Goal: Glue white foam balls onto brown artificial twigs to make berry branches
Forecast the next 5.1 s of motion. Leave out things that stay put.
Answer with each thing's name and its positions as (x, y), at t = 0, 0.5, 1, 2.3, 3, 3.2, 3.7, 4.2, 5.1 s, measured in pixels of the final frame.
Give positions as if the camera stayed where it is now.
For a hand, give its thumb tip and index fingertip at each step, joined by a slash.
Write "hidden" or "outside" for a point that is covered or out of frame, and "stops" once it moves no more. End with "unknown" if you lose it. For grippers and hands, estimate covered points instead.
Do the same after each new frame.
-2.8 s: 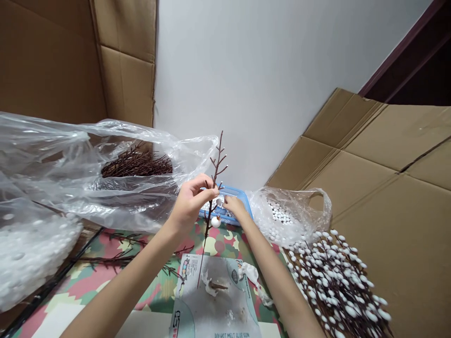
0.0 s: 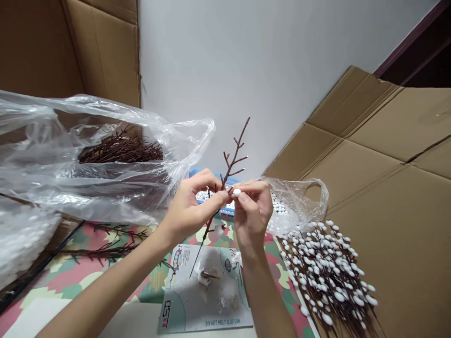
brown artificial twig: (221, 191) (227, 194) (225, 195) (213, 193) (209, 190) (209, 191) (213, 195) (219, 202) (215, 203)
small white foam ball: (237, 192) (240, 198) (238, 190) (228, 188) (224, 181) (224, 183) (229, 191) (234, 202) (231, 204)
small white foam ball: hidden hidden hidden hidden hidden hidden (239, 180) (240, 192) (235, 197)
left hand: (227, 191)/(222, 202) (231, 197)/(226, 208) (229, 193)/(225, 202) (225, 188)/(218, 196) (219, 182)/(212, 189) (219, 183)/(212, 190) (225, 191)/(216, 198) (231, 198)/(220, 204) (224, 200)/(219, 205)
right hand: (238, 193)/(240, 193) (241, 199)/(244, 204) (245, 190)/(244, 190) (224, 195)/(221, 197) (217, 200)/(219, 196) (216, 199)/(218, 195) (236, 180)/(233, 184) (239, 193)/(243, 195) (237, 198)/(236, 203)

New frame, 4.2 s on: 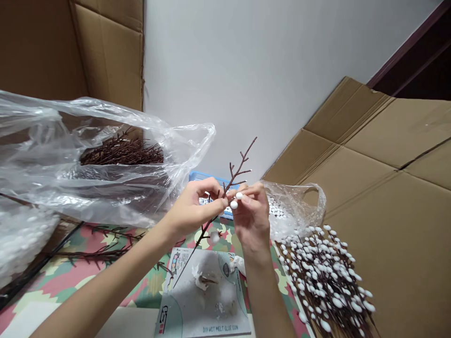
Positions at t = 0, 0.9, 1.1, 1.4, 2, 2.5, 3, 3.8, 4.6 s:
brown artificial twig: (219, 205) (215, 206) (215, 206) (215, 207) (216, 206) (219, 205) (217, 205) (209, 200) (224, 193)
small white foam ball: (234, 205) (231, 207) (231, 207) (230, 208) (230, 208) (232, 210) (230, 209) (225, 189) (232, 175)
small white foam ball: (239, 195) (234, 200) (234, 201) (234, 201) (234, 201) (235, 203) (233, 202) (223, 183) (230, 170)
left hand: (231, 201)/(220, 207) (224, 203)/(219, 208) (224, 203)/(219, 208) (224, 202)/(218, 208) (223, 203)/(219, 209) (226, 204)/(220, 209) (226, 203)/(219, 210) (222, 189)/(213, 199) (226, 196)/(222, 204)
right hand: (239, 196)/(242, 199) (237, 201)/(236, 206) (237, 202)/(236, 206) (236, 202)/(234, 208) (237, 202)/(235, 208) (236, 203)/(236, 210) (235, 202)/(234, 209) (219, 201)/(214, 200) (234, 189)/(234, 196)

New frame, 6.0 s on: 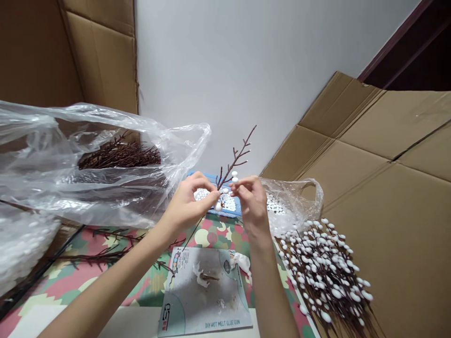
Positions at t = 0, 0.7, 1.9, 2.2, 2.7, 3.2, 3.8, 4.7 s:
brown artificial twig: (215, 192) (214, 198) (189, 196) (190, 203) (204, 214) (204, 218) (206, 217) (208, 214)
small white foam ball: (235, 179) hidden hidden (194, 214) (200, 220) (206, 227) hidden hidden
small white foam ball: hidden hidden hidden (225, 184) (233, 193) (231, 196) stops
left hand: (219, 192)/(217, 201) (207, 183)/(209, 182) (201, 177)/(195, 185) (207, 185)/(199, 190) (223, 197)/(211, 204) (224, 197)/(214, 205) (223, 200)/(217, 208) (225, 200)/(216, 208)
right hand: (236, 187)/(235, 187) (228, 192)/(230, 194) (208, 198)/(211, 195) (223, 182)/(220, 185) (233, 193)/(234, 195) (233, 196)/(233, 198) stops

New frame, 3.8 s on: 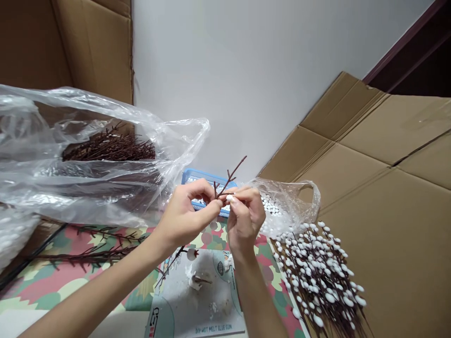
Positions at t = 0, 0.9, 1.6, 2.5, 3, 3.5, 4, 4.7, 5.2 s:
brown artificial twig: (201, 219) (203, 216) (203, 213) (205, 213) (210, 219) (205, 211) (211, 221) (206, 240) (210, 241)
small white foam ball: hidden hidden hidden hidden hidden hidden hidden (222, 236) (226, 247)
small white foam ball: hidden hidden hidden hidden hidden hidden hidden (218, 228) (221, 237)
small white foam ball: (230, 198) (229, 199) (228, 197) (228, 198) (229, 193) (220, 191) (227, 195) (227, 202) (231, 209)
left hand: (220, 201)/(214, 210) (222, 201)/(212, 209) (220, 200)/(213, 208) (221, 200)/(213, 208) (224, 199)/(221, 196) (217, 190)/(212, 195) (222, 193)/(218, 200) (224, 195)/(216, 201) (227, 200)/(218, 206)
right hand: (230, 198)/(230, 202) (229, 198)/(229, 203) (229, 198)/(228, 202) (229, 199)/(229, 205) (232, 193)/(230, 195) (236, 186)/(233, 186) (259, 204)/(262, 203) (248, 185)/(243, 191) (227, 197)/(222, 189)

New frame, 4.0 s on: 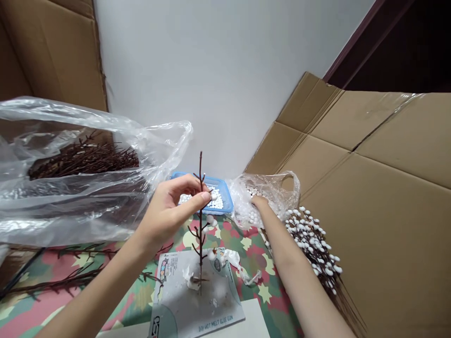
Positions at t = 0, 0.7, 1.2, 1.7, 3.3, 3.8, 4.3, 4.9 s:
brown artificial twig: (201, 221) (197, 239) (202, 239) (201, 243) (191, 226) (179, 225) (176, 230) (187, 234)
small white foam ball: hidden (212, 233) (216, 242) (216, 244) hidden hidden hidden hidden
small white foam ball: hidden (208, 227) (212, 234) (213, 238) (192, 232) hidden hidden hidden
small white foam ball: (214, 194) (214, 201) (218, 207) (221, 214) hidden hidden hidden hidden
larger white foam ball: hidden (228, 188) (229, 191) (231, 195) (215, 199) (205, 194) (202, 201) (211, 212)
left hand: (209, 193)/(206, 200) (211, 195)/(204, 201) (214, 199)/(206, 206) (221, 208)/(211, 212) (208, 190)/(205, 196) (198, 184)/(197, 189) (198, 185)/(196, 193) (210, 197)/(208, 207)
right hand: (248, 198)/(251, 197) (234, 182)/(230, 189) (215, 196)/(210, 189) (230, 199)/(232, 194) (213, 202)/(216, 198) (200, 194)/(202, 196) (195, 183)/(199, 186) (218, 194)/(221, 197)

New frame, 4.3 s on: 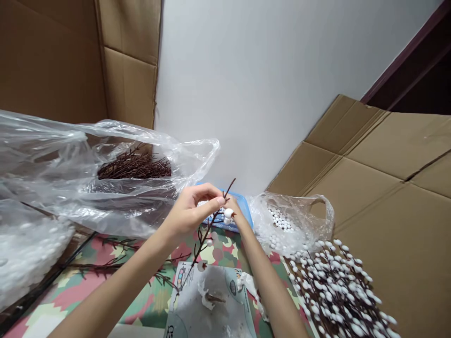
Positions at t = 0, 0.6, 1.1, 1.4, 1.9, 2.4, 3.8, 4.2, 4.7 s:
brown artificial twig: (204, 238) (213, 244) (210, 241) (210, 240) (212, 244) (223, 247) (230, 245) (202, 253) (202, 261)
larger white foam ball: (228, 214) (236, 226) (237, 228) (239, 231) (240, 233) (246, 222) (233, 201) hidden hidden
small white foam ball: hidden (243, 211) (242, 213) (243, 215) (243, 218) (250, 206) (243, 198) (217, 205) hidden
small brown glue applicator stick: (216, 299) (216, 299) (216, 299) (216, 299) (216, 299) (216, 299) (216, 299) (213, 298) (228, 287)
left hand: (226, 199)/(224, 206) (236, 212)/(233, 221) (236, 211)/(232, 219) (237, 213)/(234, 221) (238, 216)/(236, 224) (236, 204)/(238, 203) (222, 292)/(223, 301) (187, 298)/(191, 296) (186, 305)/(190, 308)
right hand: (217, 196)/(221, 199) (244, 211)/(246, 213) (243, 213)/(247, 215) (243, 216)/(247, 218) (243, 217)/(247, 222) (251, 206)/(252, 208) (271, 202)/(272, 202) (215, 298)/(218, 288) (231, 288)/(230, 288)

